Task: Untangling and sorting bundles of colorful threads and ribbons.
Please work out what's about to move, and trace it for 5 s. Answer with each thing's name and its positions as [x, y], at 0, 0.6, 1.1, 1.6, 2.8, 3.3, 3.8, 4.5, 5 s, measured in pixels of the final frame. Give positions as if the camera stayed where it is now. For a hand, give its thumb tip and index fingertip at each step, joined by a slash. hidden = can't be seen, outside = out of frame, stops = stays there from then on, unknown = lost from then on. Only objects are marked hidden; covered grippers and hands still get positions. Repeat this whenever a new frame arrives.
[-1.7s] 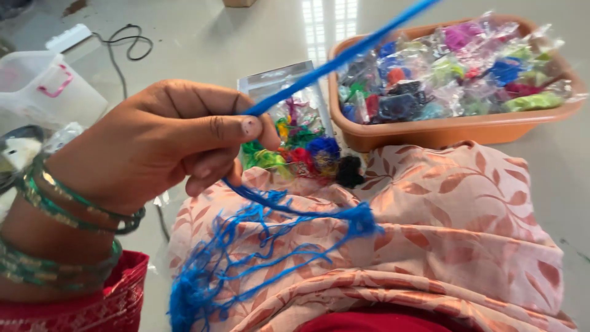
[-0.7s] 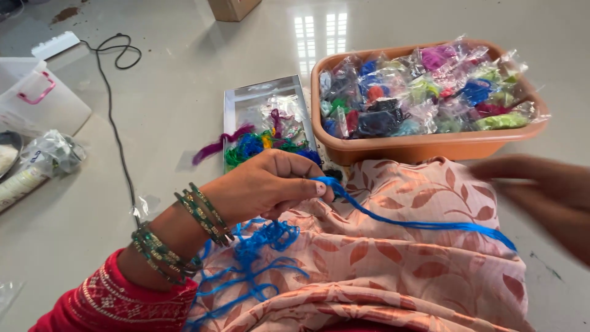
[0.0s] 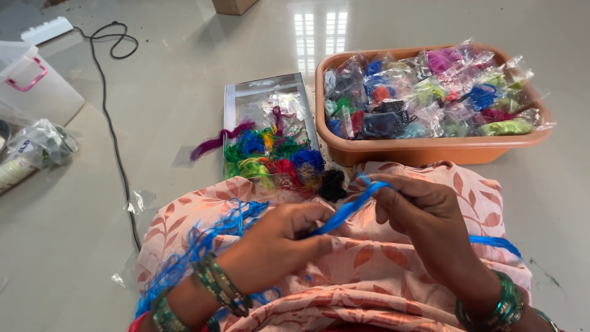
smooth blue thread skein: [355, 205] [355, 191] [406, 80] [388, 47] [230, 8] [274, 46] [317, 84] [337, 109] [346, 178]
tangled blue thread strands: [263, 295] [291, 266] [279, 263] [324, 247] [512, 293] [510, 284] [508, 277] stops
left hand: [333, 243]/[341, 237] [342, 197]/[351, 205] [405, 50]/[401, 69] [383, 2]/[378, 29] outside [265, 21]/[266, 40] outside/[304, 5] [315, 107]/[324, 118] [350, 167]/[361, 152]
right hand: [383, 194]/[367, 183] [370, 209]/[358, 180] [379, 180]/[365, 115] [496, 187]/[473, 171] [545, 283]/[512, 259] unknown

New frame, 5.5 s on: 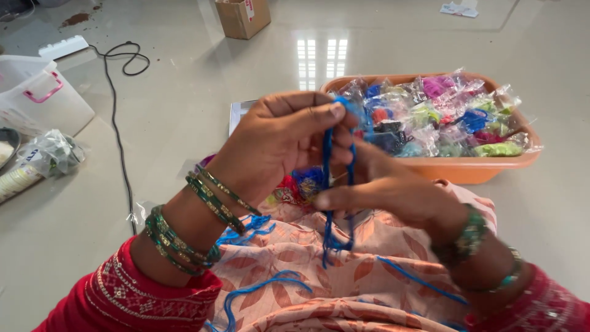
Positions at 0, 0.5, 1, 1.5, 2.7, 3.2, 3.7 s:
smooth blue thread skein: [334, 175] [383, 165] [443, 214] [423, 213] [410, 211] stops
tangled blue thread strands: [419, 281] [419, 281] [419, 281] [419, 281] [419, 281] [419, 281] [448, 300]
left hand: [326, 106]/[346, 117] [282, 127]/[299, 133] [350, 191]/[358, 194] [327, 217]/[326, 224] unknown
right hand: [328, 197]/[316, 161] [489, 190]/[481, 211] [543, 224]/[553, 249] [532, 216]/[523, 232] unknown

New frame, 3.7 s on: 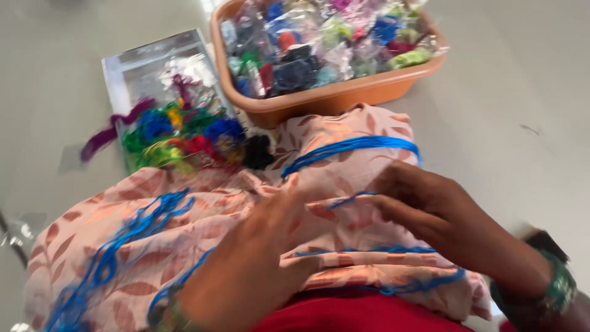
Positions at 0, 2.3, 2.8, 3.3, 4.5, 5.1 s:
tangled blue thread strands: [406, 249] [413, 146] [390, 169] [359, 199] [324, 161] [246, 177]
right hand: [378, 206]/[376, 202] [478, 125]/[473, 126] [461, 189]/[454, 181] [369, 197]/[362, 188] [357, 153]/[330, 116] [315, 130]/[301, 124]

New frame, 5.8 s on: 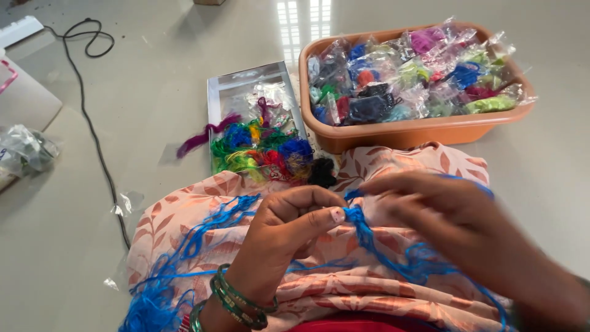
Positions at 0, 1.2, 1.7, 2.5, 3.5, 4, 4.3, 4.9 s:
tangled blue thread strands: [360, 221] [362, 207] [364, 206] [345, 196] [357, 211] [367, 238] [345, 213] [449, 228]
left hand: [334, 211]/[342, 210] [346, 213]/[352, 210] [357, 210]/[361, 207] [333, 194]/[341, 190] [324, 212]/[334, 207] [340, 264]/[368, 250] [323, 229]/[343, 230] [308, 240]/[320, 239]
right hand: [395, 207]/[372, 194] [392, 207]/[379, 199] [384, 207]/[370, 210] [350, 217]/[347, 220] [390, 182]/[374, 174] [400, 177]/[385, 165] [379, 231]/[354, 194] [526, 192]/[503, 191]

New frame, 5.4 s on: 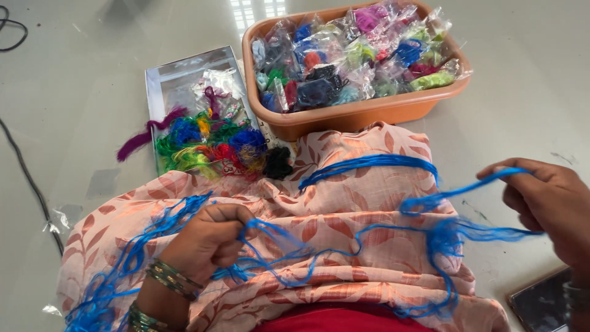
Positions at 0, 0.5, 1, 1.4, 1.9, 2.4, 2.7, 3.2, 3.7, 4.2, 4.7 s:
tangled blue thread strands: [433, 217] [456, 237] [394, 215] [376, 206] [412, 198] [407, 198] [321, 190] [302, 179] [305, 184] [312, 191] [313, 175]
left hand: [241, 230]/[247, 224] [210, 168]/[231, 166] [214, 190]/[212, 199] [303, 204]/[295, 141] [301, 195]/[313, 188] [272, 188]/[281, 188] [288, 190]/[291, 198] [269, 185]/[276, 185] [276, 177]/[281, 178] [301, 199]/[311, 185] [246, 164]/[254, 159]
right hand: [510, 179]/[484, 178] [495, 196]/[470, 174] [382, 181]/[361, 180] [360, 174]/[340, 171] [518, 202]/[508, 181] outside [375, 203]/[355, 169] [334, 178]/[320, 186] [326, 186]/[313, 193] [335, 185]/[317, 187] [397, 178]/[379, 176]

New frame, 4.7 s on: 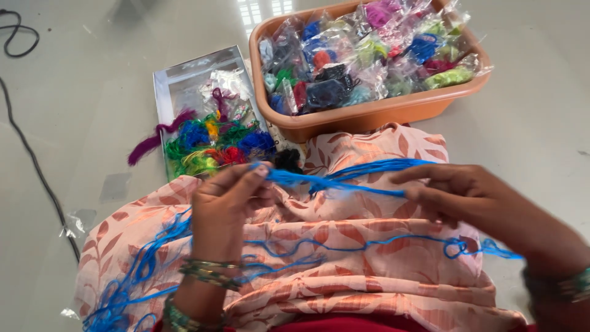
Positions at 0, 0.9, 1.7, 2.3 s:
tangled blue thread strands: [327, 183] [349, 178] [470, 182] [459, 171]
left hand: [259, 172]/[267, 166] [227, 167]/[230, 171] [387, 209]/[391, 212] [277, 190]/[281, 194]
right hand: [416, 187]/[397, 184] [472, 184]/[462, 195] [544, 173]/[538, 177] [534, 165]/[527, 171]

